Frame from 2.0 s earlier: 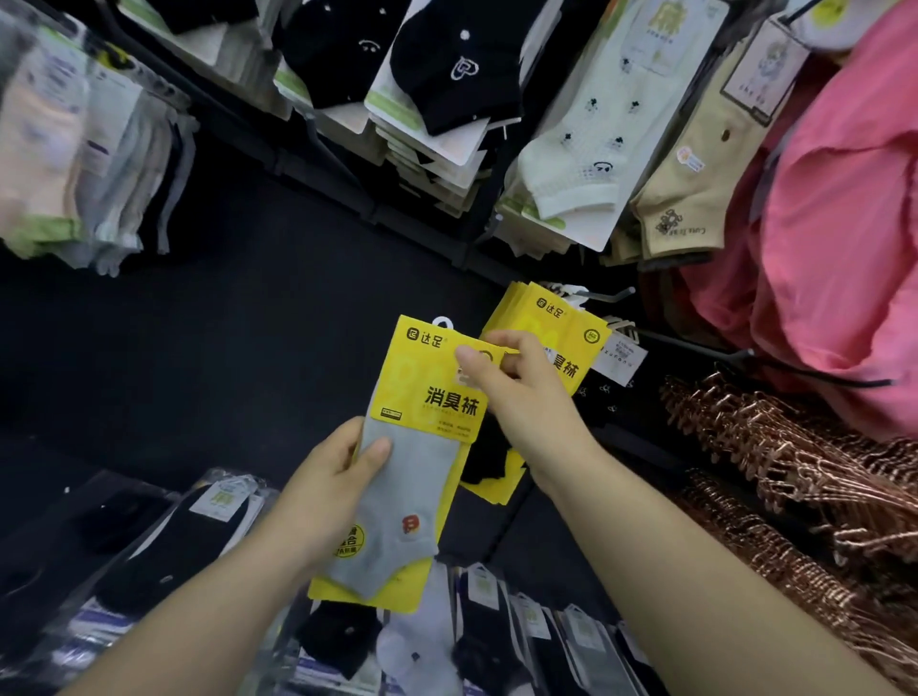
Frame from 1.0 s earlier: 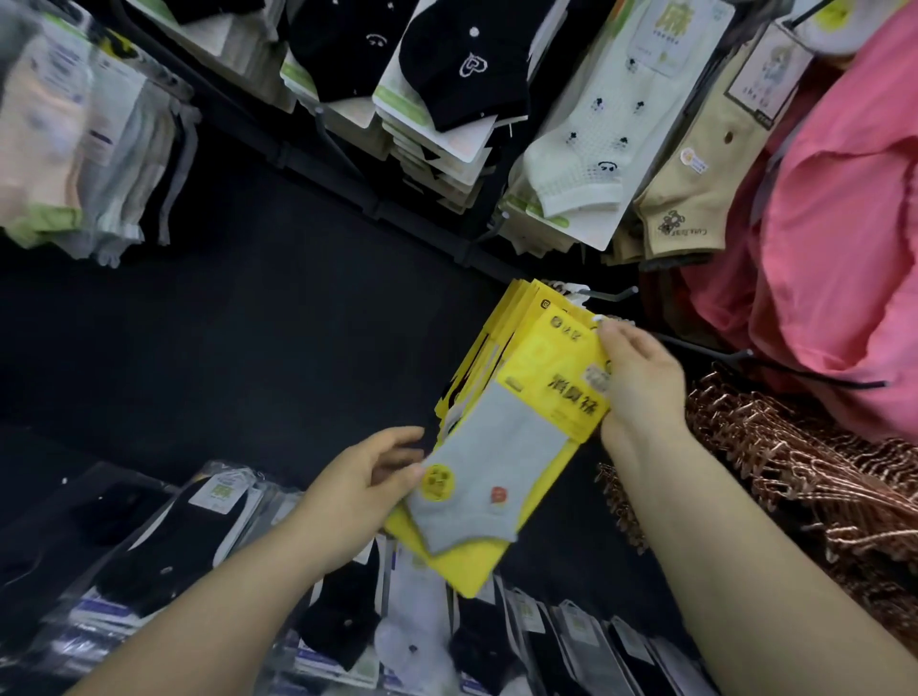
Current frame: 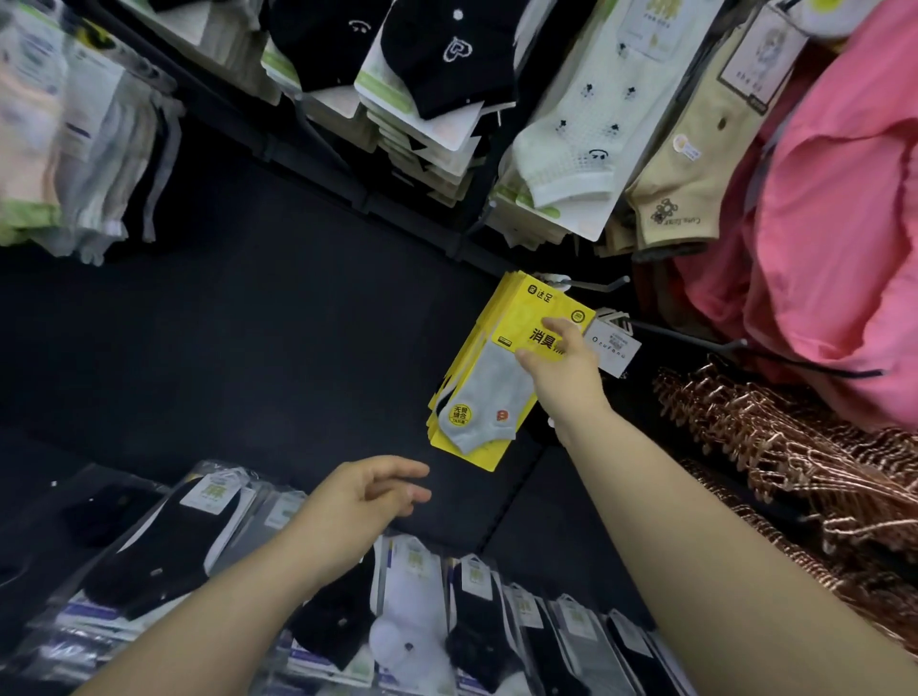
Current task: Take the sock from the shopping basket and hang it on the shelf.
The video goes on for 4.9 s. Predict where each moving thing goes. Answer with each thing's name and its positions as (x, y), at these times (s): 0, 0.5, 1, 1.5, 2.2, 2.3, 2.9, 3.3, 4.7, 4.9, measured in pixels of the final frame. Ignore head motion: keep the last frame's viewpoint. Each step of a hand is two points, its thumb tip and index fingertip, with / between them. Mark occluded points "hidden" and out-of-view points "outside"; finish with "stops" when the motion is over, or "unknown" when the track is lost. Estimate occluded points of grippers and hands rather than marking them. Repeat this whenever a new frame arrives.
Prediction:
gray socks with red emblem on yellow card: (509, 373) (524, 388) hidden hidden hidden hidden hidden hidden hidden hidden
left hand: (406, 494)/(431, 474) (452, 653)/(477, 656) outside outside outside outside outside outside outside outside
right hand: (522, 345)/(541, 314) (480, 683)/(488, 648) outside outside outside outside outside outside outside outside

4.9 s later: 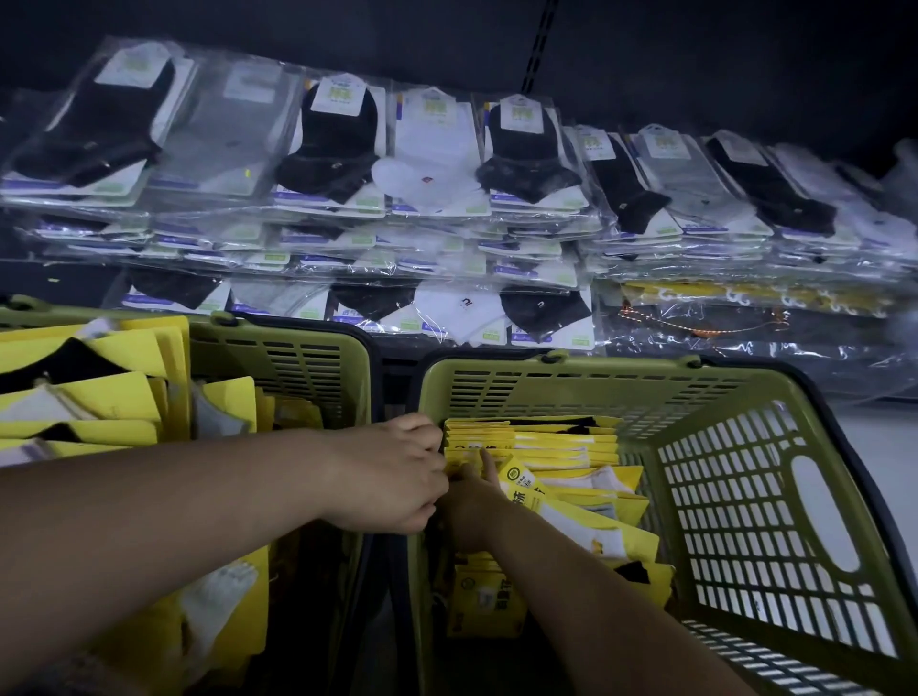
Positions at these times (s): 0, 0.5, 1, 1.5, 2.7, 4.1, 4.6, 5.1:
lavender socks on yellow card: hidden hidden hidden hidden hidden hidden (602, 480) (584, 354)
plain black socks on yellow card: hidden hidden hidden hidden (465, 424) (434, 428) (441, 424) (493, 259)
black socks with round sticker on yellow card: hidden hidden hidden hidden (413, 463) (370, 455) (373, 447) hidden
left hand: (448, 494)/(427, 482) (448, 497)/(431, 489) (436, 497)/(402, 501) (449, 492)/(428, 485) (455, 346)/(440, 315) (432, 350)/(435, 310) (436, 340)/(447, 307) (481, 195)/(507, 202)
right hand: (437, 522)/(425, 494) (443, 515)/(439, 502) (446, 523)/(437, 515) (535, 600)/(518, 498) (539, 499)/(541, 494) (551, 529)/(523, 476) (600, 486)/(588, 459) (632, 334)/(606, 297)

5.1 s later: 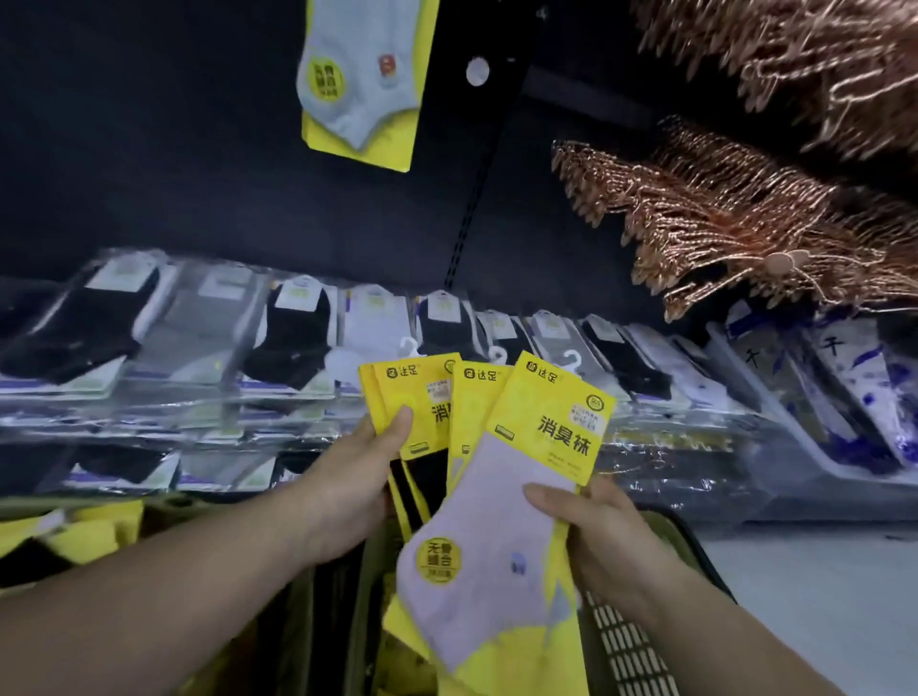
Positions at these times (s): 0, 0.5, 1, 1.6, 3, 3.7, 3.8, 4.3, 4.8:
lavender socks on yellow card: (495, 524) (448, 464) (367, 255) (414, 25) (336, 23) hidden hidden hidden hidden
gray socks with red emblem on yellow card: (470, 416) (411, 340) (283, 225) (164, 202) outside outside outside hidden hidden
white butterfly socks on yellow card: hidden hidden hidden hidden (123, 196) (402, 4) outside outside outside
pale pink socks on yellow card: hidden hidden hidden hidden hidden (185, 221) (192, 225) (196, 226) (332, 155)
plain black socks on yellow card: (423, 452) (376, 342) (195, 144) outside outside outside outside outside (146, 146)
left hand: (413, 410)/(433, 408) (424, 369)/(431, 351) (289, 183)/(263, 141) (137, 77)/(105, 40) (141, 54)/(91, 17) (133, 44)/(112, 24) (140, 55)/(122, 32) (128, 31)/(139, 28) (124, 35)/(139, 21)
right hand: (521, 514)/(505, 480) (477, 367)/(500, 339) (407, 69)/outside outside outside outside outside outside outside

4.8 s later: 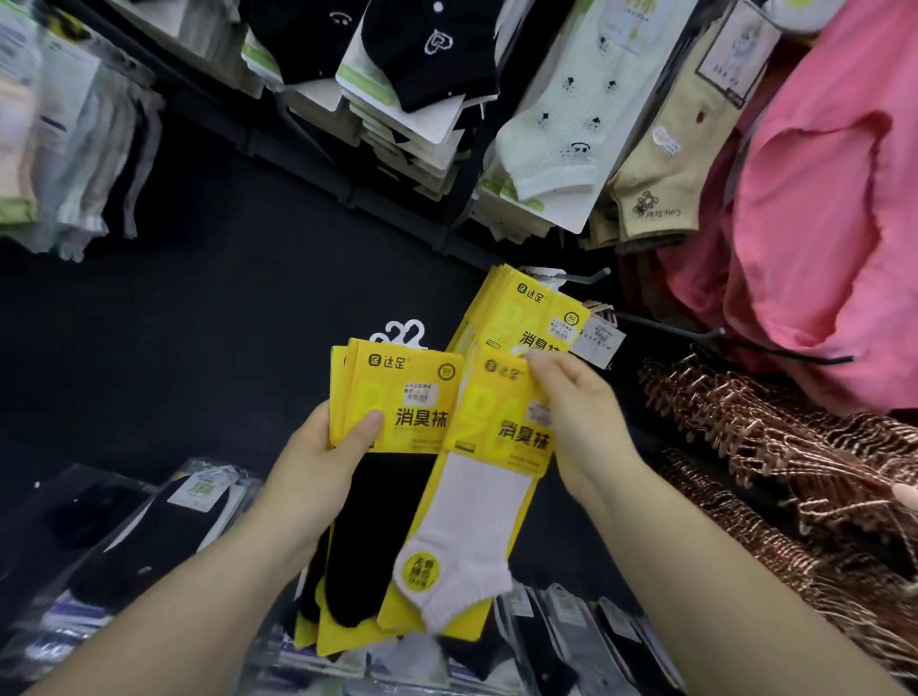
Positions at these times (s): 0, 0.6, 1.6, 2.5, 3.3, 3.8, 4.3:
pale pink socks on yellow card: (473, 495) (503, 382) (473, 376) hidden hidden hidden hidden
plain black socks on yellow card: (382, 495) (372, 499) (530, 400) (530, 332) hidden hidden hidden
black socks with round sticker on yellow card: (316, 552) (295, 575) (363, 508) (415, 514) (503, 390) (529, 331) (529, 331)
white butterfly socks on yellow card: hidden hidden hidden (360, 477) (381, 499) (414, 501) (512, 392)
left hand: (374, 410)/(383, 401) (372, 407)/(380, 401) (357, 411)/(376, 414) (381, 403)/(405, 405) (382, 404)/(405, 412) (423, 431)/(445, 426) (421, 464)/(437, 435)
right hand: (522, 356)/(514, 357) (570, 283)/(568, 291) (600, 304)/(608, 299) (465, 382)/(475, 360) (501, 326)/(513, 324) (476, 370)/(469, 377) (568, 291)/(568, 300)

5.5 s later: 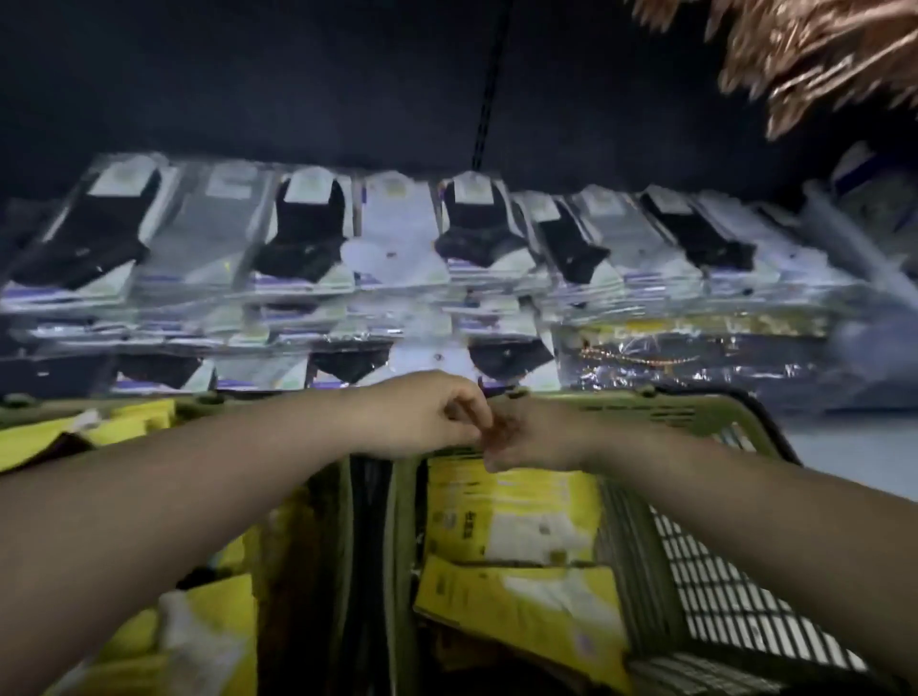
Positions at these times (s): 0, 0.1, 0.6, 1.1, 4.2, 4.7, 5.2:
bunch of yellow sock cards with white pair in front: (514, 512) (514, 512) (514, 512) (522, 505) hidden hidden (368, 486)
lavender socks on yellow card: hidden hidden hidden hidden (525, 608) (493, 507) (497, 531)
left hand: (477, 430)/(491, 428) (481, 460)/(494, 460) (439, 469)/(462, 458) (442, 485)/(450, 483) unknown
right hand: (489, 466)/(483, 447) (501, 499)/(489, 469) (502, 547)/(507, 460) (495, 534)/(505, 453) (410, 563)/(414, 562) (489, 504)/(471, 469) (497, 645)/(461, 583)

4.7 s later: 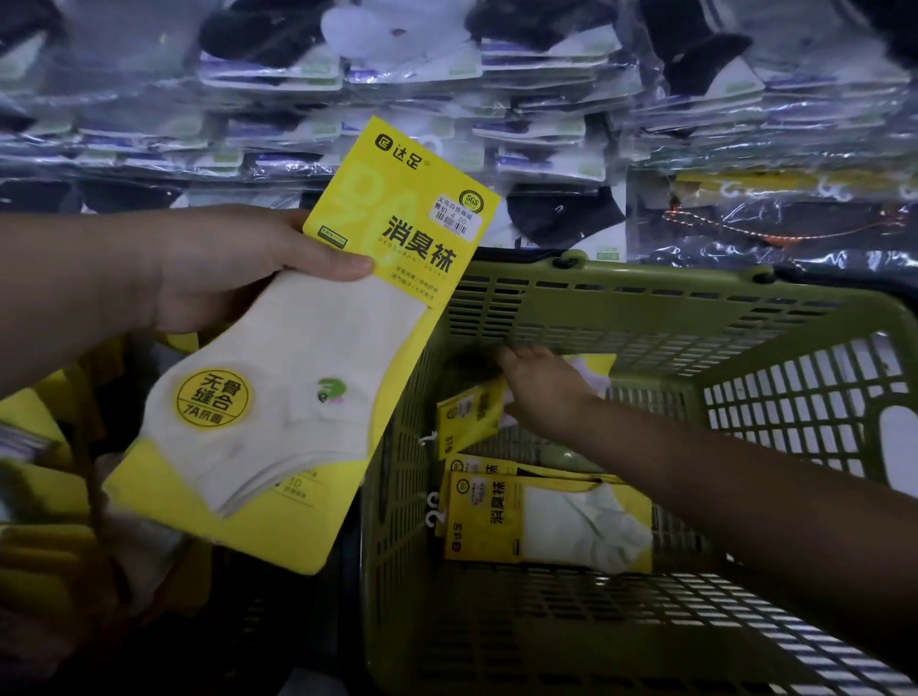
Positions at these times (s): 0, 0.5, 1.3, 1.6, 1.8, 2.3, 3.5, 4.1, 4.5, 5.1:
cream socks on yellow card: (548, 522) (549, 535) (492, 182) hidden hidden hidden hidden hidden hidden hidden
bunch of yellow sock cards with white pair in front: hidden (334, 360) (329, 132) outside hidden hidden hidden hidden hidden hidden
lavender socks on yellow card: (519, 399) (522, 424) hidden hidden hidden hidden hidden hidden hidden hidden
right hand: (515, 395)/(499, 354) (506, 536)/(476, 471) outside unknown

